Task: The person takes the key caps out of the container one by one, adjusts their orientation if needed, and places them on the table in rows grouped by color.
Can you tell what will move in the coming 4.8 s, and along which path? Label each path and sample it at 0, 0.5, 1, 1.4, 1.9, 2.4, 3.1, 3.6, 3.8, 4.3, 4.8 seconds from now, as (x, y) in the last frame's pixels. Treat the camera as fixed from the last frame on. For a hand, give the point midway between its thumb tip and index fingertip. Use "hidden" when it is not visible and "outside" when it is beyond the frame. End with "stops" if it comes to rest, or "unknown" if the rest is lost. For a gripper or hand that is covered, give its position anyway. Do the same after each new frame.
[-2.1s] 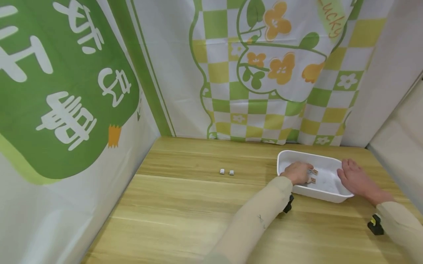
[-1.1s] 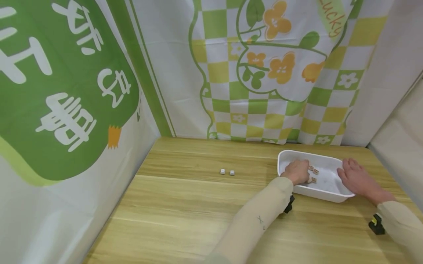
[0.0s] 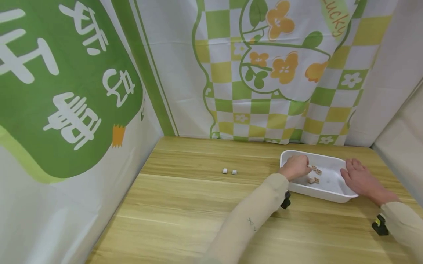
white key cap: hidden (303, 164) (300, 165) (295, 162) (285, 161) (276, 162) (265, 166) (255, 167) (251, 169) (246, 171) (244, 173)
left hand: (300, 168) (298, 165) (293, 164) (287, 162) (279, 161) (270, 161) (258, 165) (249, 167) (244, 168) (240, 171) (239, 172)

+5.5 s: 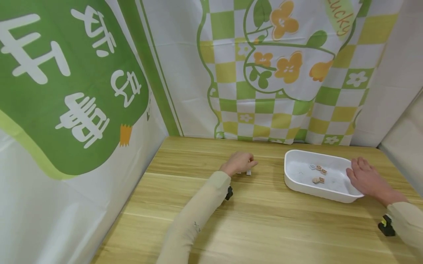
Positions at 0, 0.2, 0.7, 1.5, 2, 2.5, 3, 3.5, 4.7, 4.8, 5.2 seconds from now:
left hand: (247, 164) (251, 163) (265, 162) (292, 164) (305, 165) (307, 166) (306, 166) (306, 167) (302, 170) (304, 171) (305, 173)

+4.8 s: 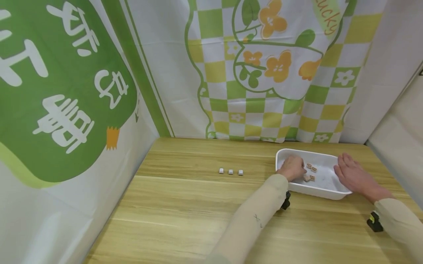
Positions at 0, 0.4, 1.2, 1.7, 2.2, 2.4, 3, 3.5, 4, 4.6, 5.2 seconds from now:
white key cap: (304, 166) (305, 166) (301, 158) (297, 157) (294, 157) (291, 157) (280, 155) (271, 157) (261, 164) (254, 168) (251, 172)
left hand: (295, 169) (296, 171) (294, 157) (290, 155) (287, 158) (285, 157) (273, 155) (265, 157) (255, 164) (247, 168) (245, 172)

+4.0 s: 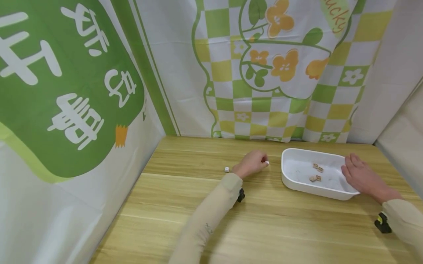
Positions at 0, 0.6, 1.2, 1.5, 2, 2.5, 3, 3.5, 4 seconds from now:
white key cap: (267, 163) (259, 168) (256, 171) stops
left hand: (261, 163) (253, 167) (250, 171) (250, 171) (255, 159) (261, 155) (271, 154) (284, 157) (295, 162)

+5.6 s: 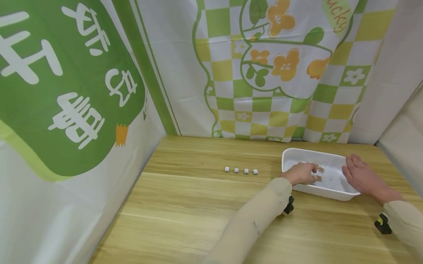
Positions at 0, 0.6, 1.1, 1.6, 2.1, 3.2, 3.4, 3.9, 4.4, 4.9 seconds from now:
tan key cap: (315, 178) (315, 177) (315, 176) (316, 176) (317, 174) (303, 160) (299, 159) (284, 158) (273, 158) (261, 161)
left hand: (307, 175) (307, 175) (307, 176) (309, 180) (311, 177) (297, 160) (293, 159) (278, 158) (268, 158) (256, 160)

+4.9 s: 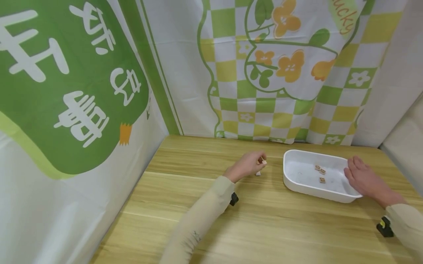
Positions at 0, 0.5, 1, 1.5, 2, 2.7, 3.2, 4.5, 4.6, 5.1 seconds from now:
tan key cap: (264, 162) (254, 166) (245, 170) (237, 173) (230, 176) (229, 177) (229, 178) (229, 179) (229, 179) hidden
left hand: (259, 161) (250, 166) (239, 170) (231, 172) (226, 174) (224, 176) (224, 176) (245, 163) (248, 162) (262, 163)

